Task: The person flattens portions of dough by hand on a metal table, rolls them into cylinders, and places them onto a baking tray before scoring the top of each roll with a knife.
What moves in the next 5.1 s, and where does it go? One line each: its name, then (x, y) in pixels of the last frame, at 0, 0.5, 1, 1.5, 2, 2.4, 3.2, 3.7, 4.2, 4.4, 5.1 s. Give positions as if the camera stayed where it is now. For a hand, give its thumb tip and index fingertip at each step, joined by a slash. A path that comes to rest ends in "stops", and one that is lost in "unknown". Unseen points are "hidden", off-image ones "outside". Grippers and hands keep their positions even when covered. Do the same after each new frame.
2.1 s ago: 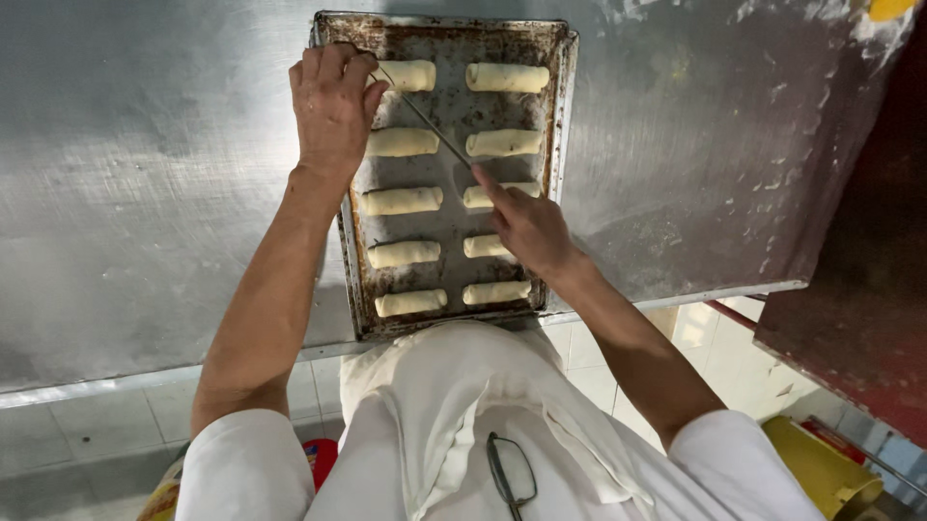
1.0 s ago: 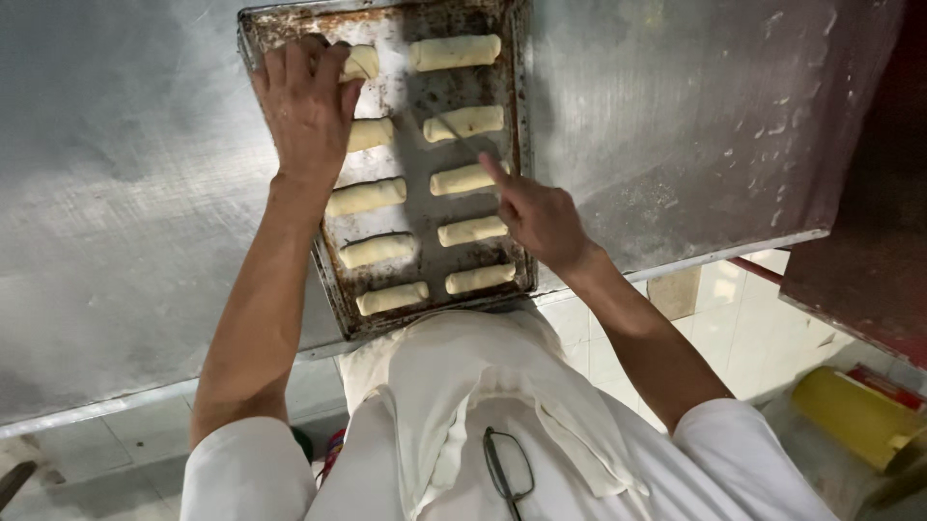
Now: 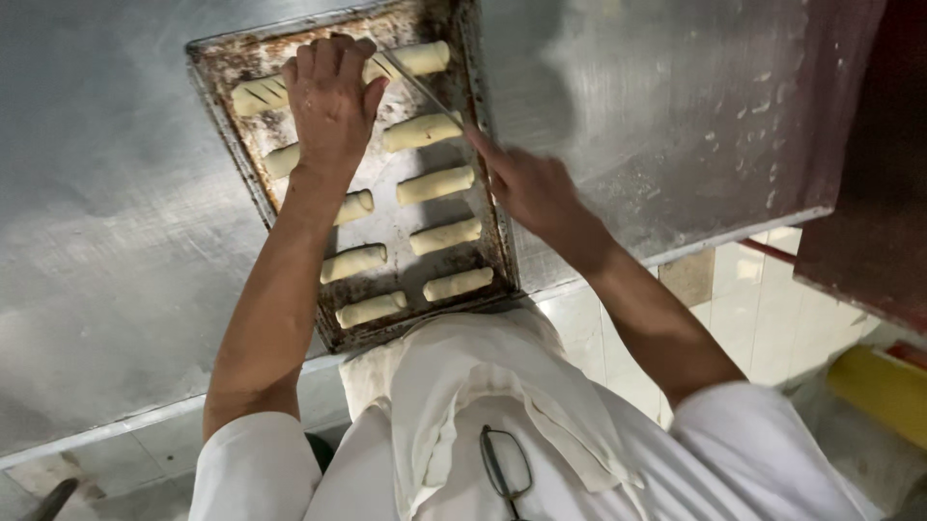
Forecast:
metal knife: (446, 111) (446, 107) (447, 106) (482, 161) (386, 147) (411, 179) (399, 145) (398, 146) (462, 175) (414, 155) (400, 145)
left hand: (382, 87)/(369, 58) (379, 92)/(372, 65) (383, 93)/(372, 64) (375, 108)/(363, 78) (327, 142)/(311, 122) (338, 135)/(328, 119) (352, 141)/(338, 116) stops
right hand: (488, 170)/(472, 129) (487, 167)/(474, 122) (485, 162)/(472, 118) (520, 216)/(506, 177) (431, 208)/(409, 158) (454, 231)/(429, 184) (437, 204)/(419, 154) (441, 205)/(420, 159) (495, 228)/(482, 188) (456, 207)/(436, 164) (441, 201)/(424, 159)

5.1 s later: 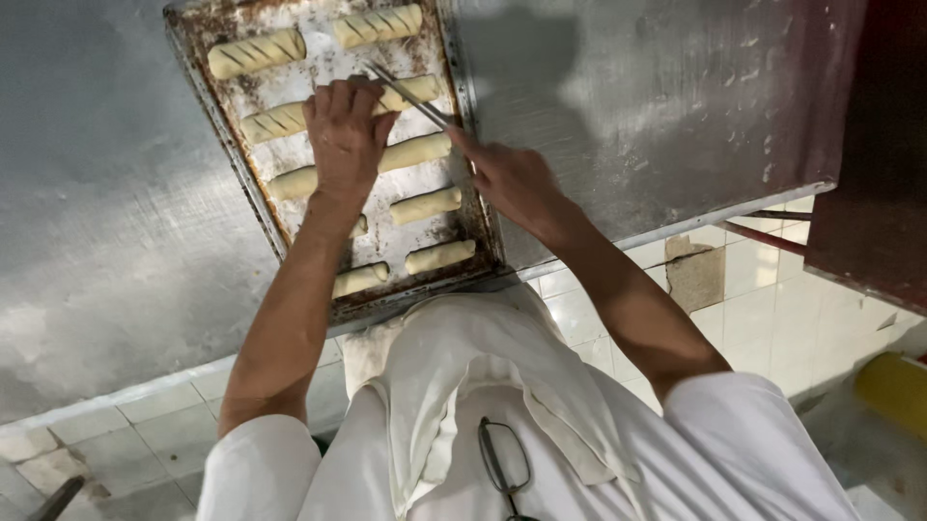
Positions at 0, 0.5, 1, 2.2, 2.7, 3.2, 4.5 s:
metal knife: (436, 117) (447, 129) (447, 129) (394, 158) (411, 171) (424, 173) (402, 172)
left hand: (390, 116)/(379, 91) (393, 113)/(382, 93) (393, 117)/(383, 94) (370, 159)/(362, 141) (373, 166)/(362, 147) stops
right hand: (475, 171)/(459, 127) (489, 182)/(471, 138) (489, 184)/(475, 140) (431, 212)/(416, 168) (453, 220)/(431, 176) (461, 227)/(444, 180) (436, 215)/(416, 171)

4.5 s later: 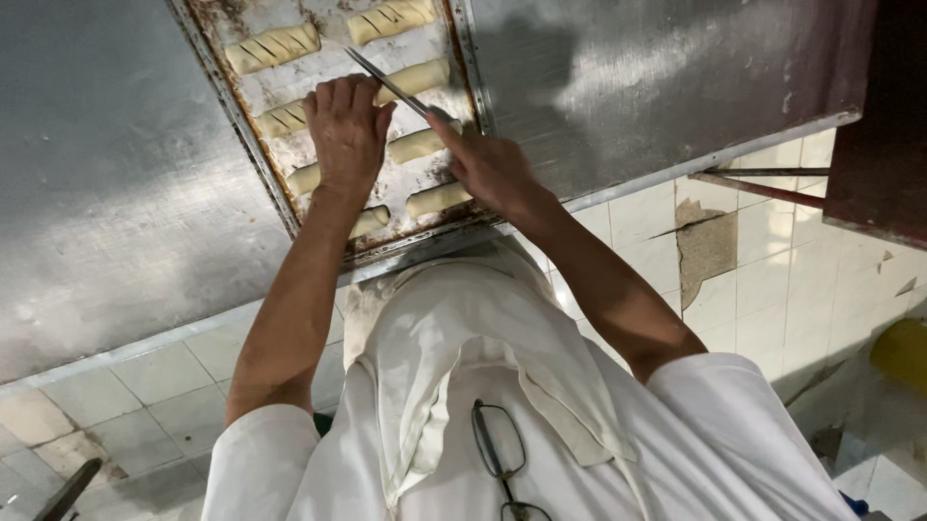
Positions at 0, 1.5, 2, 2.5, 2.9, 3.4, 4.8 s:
metal knife: (420, 109) (458, 134) (484, 158) (429, 148) (416, 147) (416, 145) (444, 153)
left hand: (391, 104)/(378, 82) (391, 110)/(382, 88) (390, 107)/(380, 86) (354, 144)/(340, 119) (371, 128)/(362, 115) (378, 134)/(369, 116) (386, 144)/(373, 124)
right hand: (456, 157)/(434, 107) (502, 178)/(478, 139) (522, 199)/(502, 159) (470, 202)/(449, 153) (458, 196)/(431, 152) (460, 194)/(434, 149) (484, 205)/(462, 159)

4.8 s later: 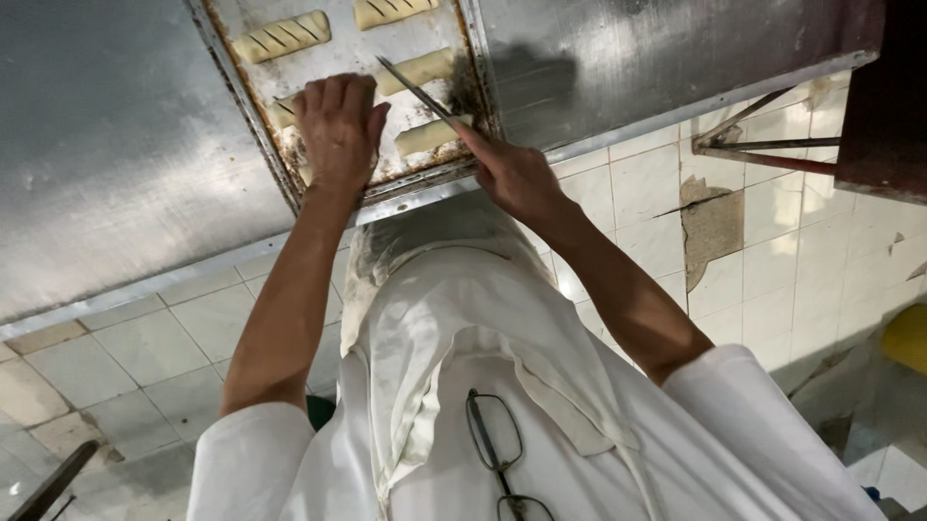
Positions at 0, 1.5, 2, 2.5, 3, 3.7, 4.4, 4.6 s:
metal knife: (442, 113) (438, 128) (437, 123) (406, 146) (380, 132) (430, 177) (394, 135) (401, 155)
left hand: (383, 105)/(369, 83) (380, 101)/(372, 88) (378, 94)/(372, 77) (325, 130)/(313, 107) (359, 138)/(351, 120) (363, 136)/(356, 121) (358, 140)/(351, 119) (353, 135)/(348, 119)
right hand: (483, 169)/(460, 118) (478, 177)/(455, 133) (478, 170)/(454, 126) (453, 199)/(429, 153) (424, 190)/(400, 142) (477, 223)/(451, 181) (440, 197)/(419, 149) (445, 204)/(417, 158)

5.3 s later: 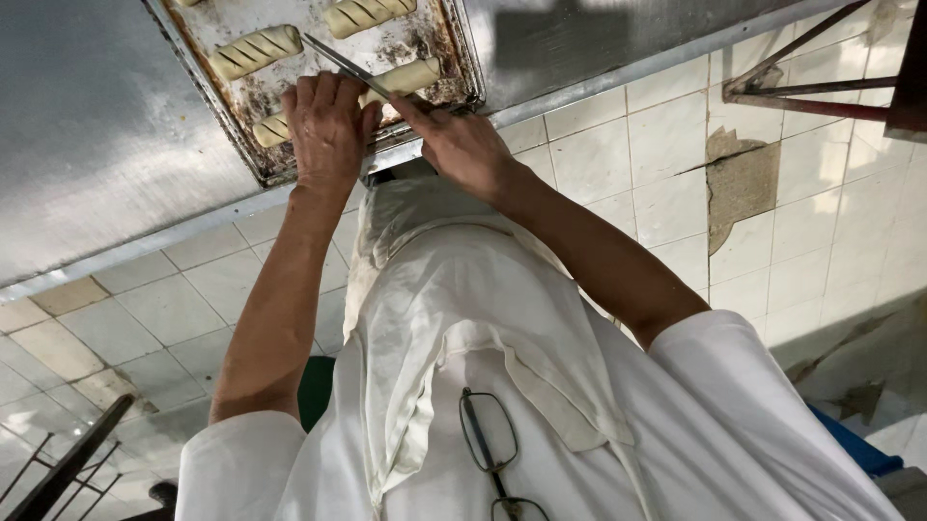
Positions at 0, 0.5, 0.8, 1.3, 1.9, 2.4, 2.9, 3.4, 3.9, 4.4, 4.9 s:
metal knife: (380, 88) (418, 113) (449, 141) (455, 142) (486, 143) outside outside stops
baking tray with ten dough rolls: (311, 26) (311, 26) (311, 26) (311, 26) (311, 26) (338, 4) outside (377, 28) (395, 65) outside outside
left hand: (372, 108)/(361, 87) (377, 115)/(369, 92) (381, 108)/(370, 87) (380, 108)/(369, 89) (405, 112)/(390, 92) (291, 172)/(283, 161) (332, 157)/(323, 154) (326, 180)/(330, 180) (344, 212)/(360, 217) (496, 102)/(498, 101) (307, 166)/(320, 187)
right hand: (431, 146)/(398, 90) (472, 174)/(444, 125) (500, 185)/(468, 142) (505, 190)/(480, 145) (524, 189)/(507, 142) (552, 74)/(540, 31) (572, 93)/(572, 88) (568, 92)/(570, 80) (576, 114)/(576, 109) (794, 18)/(786, 10) (420, 43)/(419, 23)

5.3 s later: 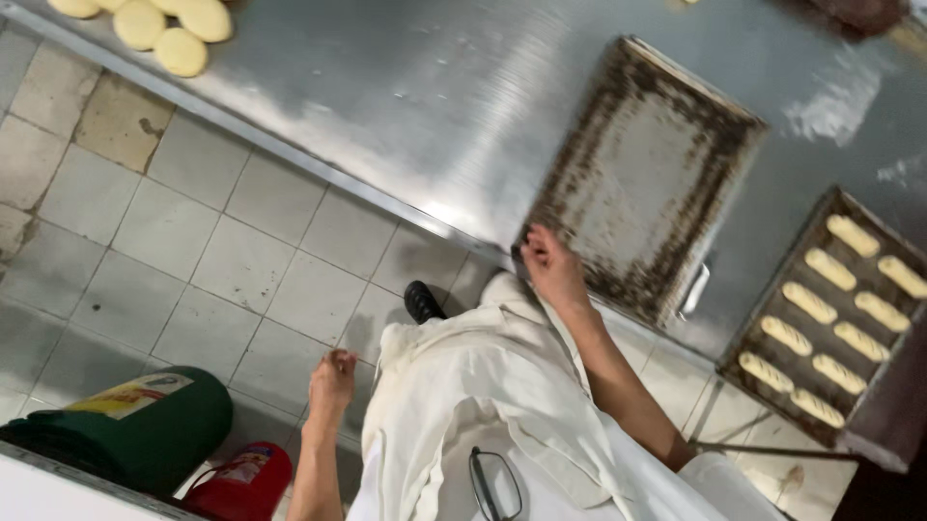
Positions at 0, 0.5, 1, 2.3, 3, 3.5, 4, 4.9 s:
portion of dough: hidden hidden (418, 14) (542, 234) (555, 245) (551, 252) (550, 247) (514, 260)
left hand: (351, 354)/(346, 352) (301, 359)/(307, 360) (322, 357)/(330, 355) (314, 375)/(321, 389) (520, 295)/(533, 274) (525, 309)/(534, 283) (523, 312)/(536, 286) (514, 232)/(515, 214)
right hand: (524, 244)/(532, 225) outside (450, 18)/outside (522, 173)/(564, 143) (562, 274)/(560, 257) (537, 317)/(544, 288) (536, 314)/(543, 288) (521, 232)/(528, 219)

